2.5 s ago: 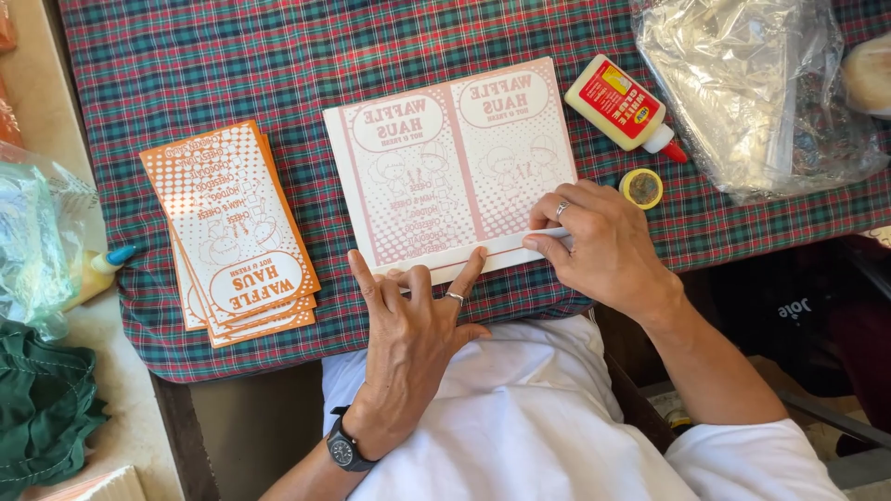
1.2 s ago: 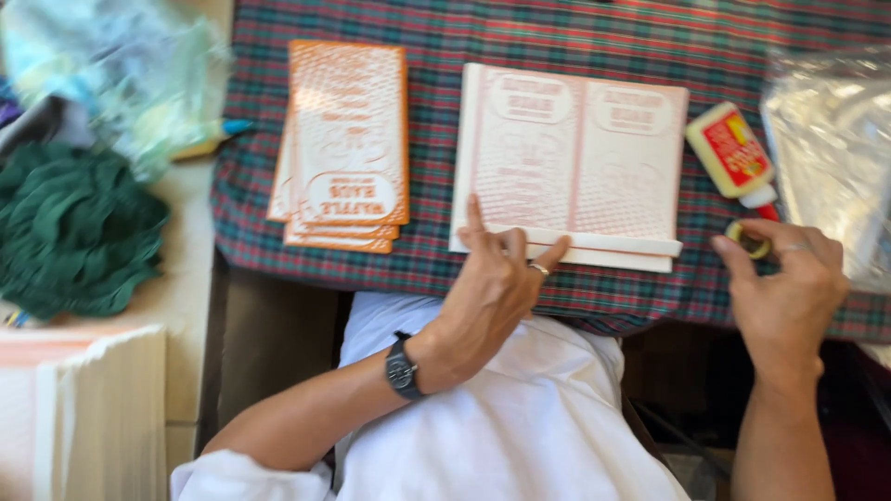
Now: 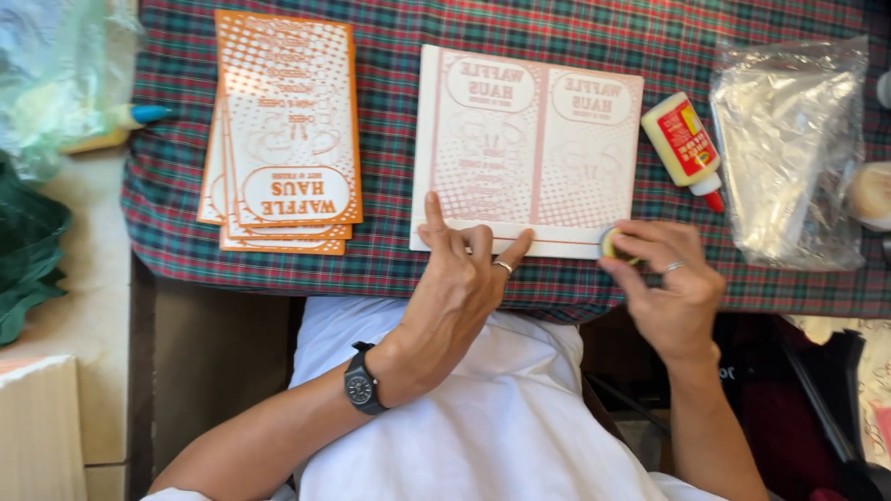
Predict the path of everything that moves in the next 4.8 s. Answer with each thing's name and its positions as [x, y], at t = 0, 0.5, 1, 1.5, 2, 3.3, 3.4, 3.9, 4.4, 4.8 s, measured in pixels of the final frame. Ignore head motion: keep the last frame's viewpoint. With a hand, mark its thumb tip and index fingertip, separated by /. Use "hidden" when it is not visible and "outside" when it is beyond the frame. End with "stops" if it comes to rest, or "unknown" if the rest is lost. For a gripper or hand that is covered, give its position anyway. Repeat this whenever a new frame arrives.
Waffle Haus printed paper sheet: [529, 150] [529, 149] [528, 144] [518, 149] [526, 151] [540, 170] [537, 173] [539, 171] [522, 176] [523, 137]
small round yellow cap: [618, 246] [634, 248] [559, 243] [459, 236] [495, 244] [376, 196] stops
left hand: [485, 263]/[535, 228] [486, 267]/[536, 234] [498, 304]/[485, 229] [493, 304]/[476, 222] [513, 268]/[507, 239] [418, 240]/[413, 263] [428, 240]/[426, 259] [458, 248]/[446, 248] [493, 263]/[496, 264] [512, 242]/[525, 234]
right hand: [600, 252]/[616, 240] [618, 258]/[636, 244] [540, 260]/[549, 238] [441, 254]/[465, 206] [508, 259]/[514, 240] [516, 269]/[522, 255] [513, 268]/[520, 252] [518, 244]/[517, 253] [598, 218]/[584, 220] [603, 239]/[598, 240]

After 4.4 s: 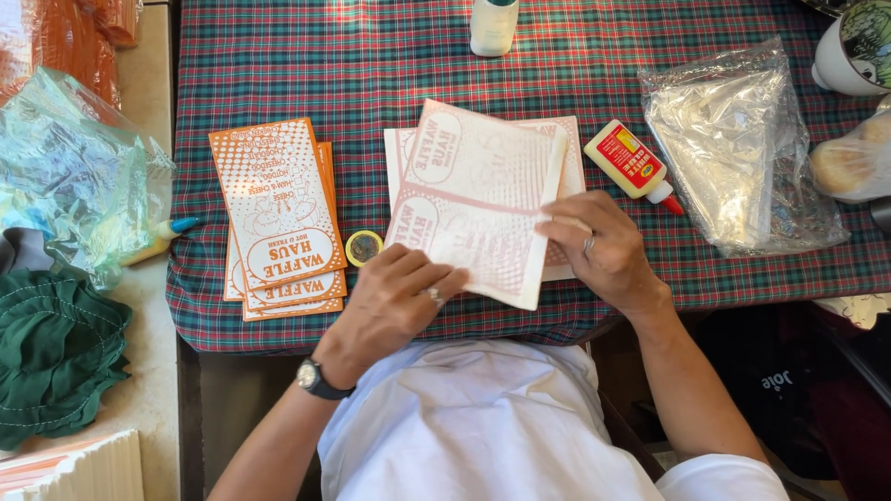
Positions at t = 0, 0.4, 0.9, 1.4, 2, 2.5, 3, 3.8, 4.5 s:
Waffle Haus printed paper sheet: [473, 203] [473, 172] [474, 166] [474, 165] [472, 165] [472, 165] [474, 163] [481, 165] [476, 170]
left hand: [461, 279]/[464, 279] [483, 261]/[494, 252] [511, 262]/[497, 252] [551, 246]/[535, 248] [547, 245]/[530, 251] [545, 246]/[531, 249] [544, 248]/[531, 232] [437, 250]/[421, 265] [426, 253]/[417, 259]
right hand: [551, 226]/[539, 230] [561, 244]/[555, 245] [555, 246]/[558, 248] [555, 256]/[556, 235] [561, 241]/[565, 244] [560, 244]/[567, 244] [572, 272]/[557, 267] [519, 296]/[515, 256] [516, 292]/[510, 255]

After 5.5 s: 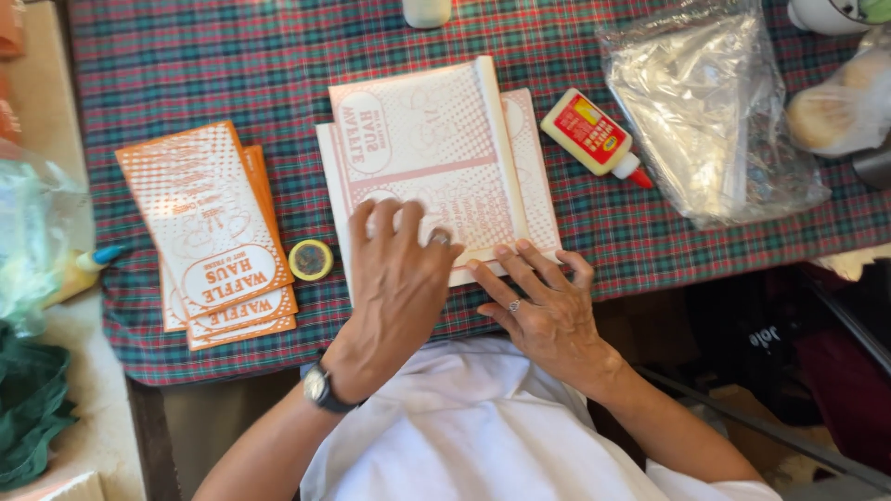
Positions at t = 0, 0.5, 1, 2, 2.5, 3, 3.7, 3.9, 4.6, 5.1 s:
Waffle Haus printed paper sheet: [426, 164] [427, 170] [419, 174] [414, 177] [413, 174] [410, 177] [424, 171] [426, 173] [422, 197] [332, 215]
small round yellow cap: [310, 259] [312, 258] [440, 266] [457, 263] [446, 265] [432, 264] [572, 247] [496, 270] [499, 144] [505, 129]
left hand: [457, 239]/[439, 239] [328, 264]/[308, 242] [457, 289]/[462, 262] [479, 286]/[478, 263] [473, 283]/[469, 256] [456, 281]/[465, 250] [468, 301]/[446, 262] [463, 299]/[441, 265] [487, 298]/[492, 288] [392, 285]/[421, 271]
right hand: [477, 307]/[472, 268] [477, 304]/[468, 267] [476, 303]/[468, 269] [487, 297]/[505, 238] [488, 296]/[503, 239] [484, 298]/[490, 247] [552, 257]/[573, 242] [485, 279]/[498, 267] [475, 165]/[493, 140] [486, 137]/[512, 135]

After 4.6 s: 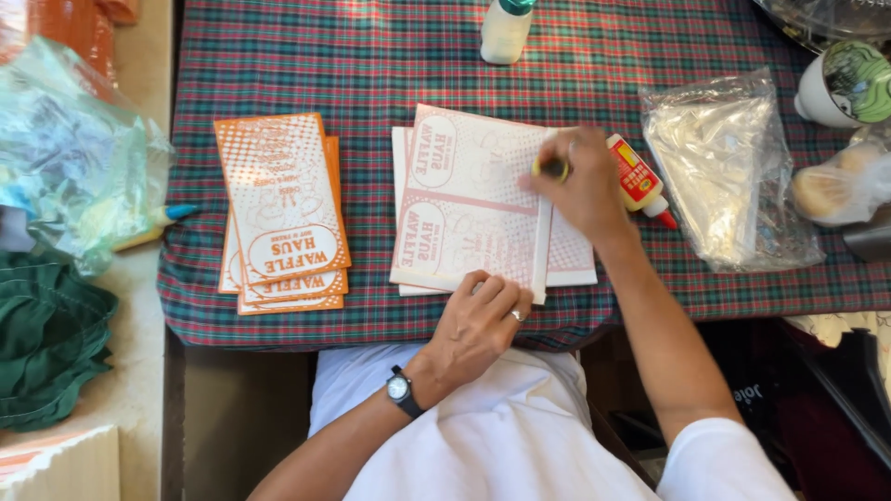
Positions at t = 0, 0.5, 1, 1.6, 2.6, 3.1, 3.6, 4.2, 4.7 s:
Waffle Haus printed paper sheet: [476, 203] [422, 196] [446, 248] [467, 291] [465, 273] [472, 271] [489, 256] [471, 175] [471, 175]
small round yellow cap: [551, 167] [564, 153] [566, 145] stops
left hand: [522, 302]/[528, 294] [467, 264]/[494, 255] [463, 241]/[488, 224] [504, 251]/[507, 239] [459, 228]/[460, 217] [463, 237]/[464, 225] [502, 213]/[515, 205] [442, 251]/[452, 246] [445, 257]/[451, 250]
right hand: [522, 184]/[544, 164] [540, 160]/[563, 162] [528, 232]/[523, 216] [509, 263]/[493, 249] [535, 288]/[536, 283] [538, 283]/[537, 280] [567, 255]/[588, 232] [514, 241]/[504, 239] [515, 242]/[501, 241]

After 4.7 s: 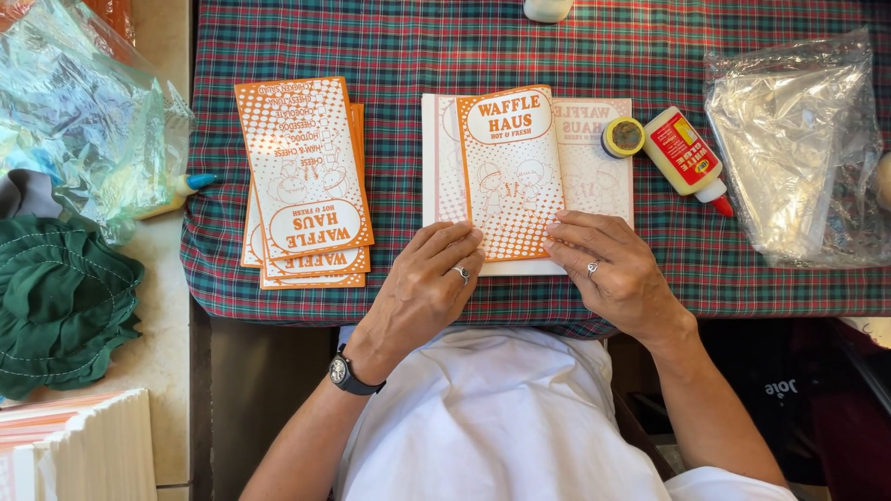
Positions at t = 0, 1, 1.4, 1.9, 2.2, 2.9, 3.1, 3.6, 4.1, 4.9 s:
Waffle Haus printed paper sheet: [512, 174] [513, 174] [511, 171] [510, 173] [509, 175] [515, 186] [512, 184] [520, 195] [403, 232] [302, 169]
small round yellow cap: [624, 136] [626, 137] [533, 237] [524, 248] [613, 238] [552, 141] [525, 267] [684, 235] [688, 228] hidden
left hand: [479, 264]/[485, 256] [486, 243]/[483, 249] [486, 249]/[485, 251] [484, 247]/[480, 253] [479, 245]/[496, 239] [479, 252]/[504, 217] [480, 257]/[496, 216] [525, 321]/[499, 267] [356, 255]/[316, 255] [470, 293]/[441, 209]
right hand: [557, 250]/[542, 249] [620, 162]/[631, 128] [523, 255]/[511, 238] [505, 259]/[507, 240] [592, 243]/[603, 220] [539, 155]/[550, 136] [513, 276]/[514, 253] [667, 237]/[688, 210] [669, 225]/[700, 192] [585, 244]/[596, 203]

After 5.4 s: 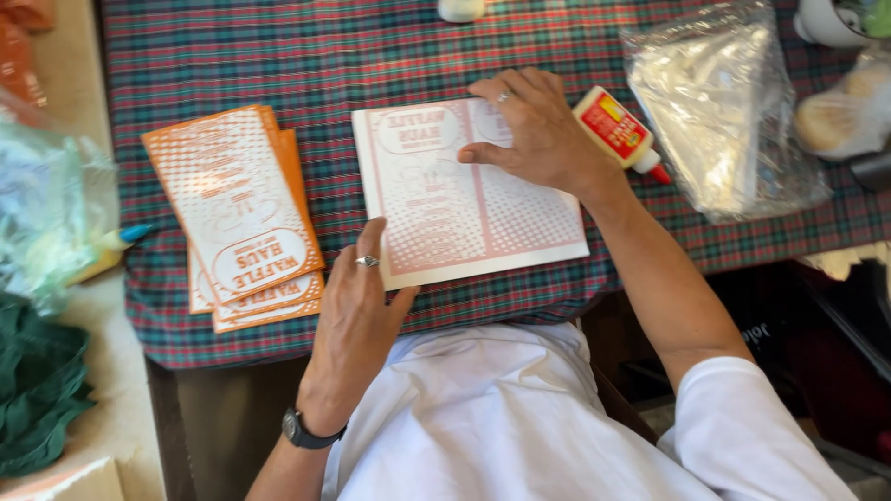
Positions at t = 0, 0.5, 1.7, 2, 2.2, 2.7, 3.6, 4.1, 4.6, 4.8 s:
left hand: [409, 281]/[386, 221] [413, 283]/[389, 214] [427, 270]/[409, 254] [424, 267]/[410, 257] [427, 268]/[409, 257] [426, 272]/[408, 256] [424, 272]/[408, 258] [409, 264]/[407, 261] [417, 273]/[409, 270] [415, 271]/[418, 269]
right hand: [461, 158]/[473, 92] [563, 281]/[581, 216] [572, 256]/[581, 222] [566, 261]/[580, 224] [558, 258]/[575, 226] [558, 253]/[571, 226] [557, 253]/[566, 226] [556, 254]/[566, 226] [555, 252]/[566, 226] [559, 252]/[580, 223]

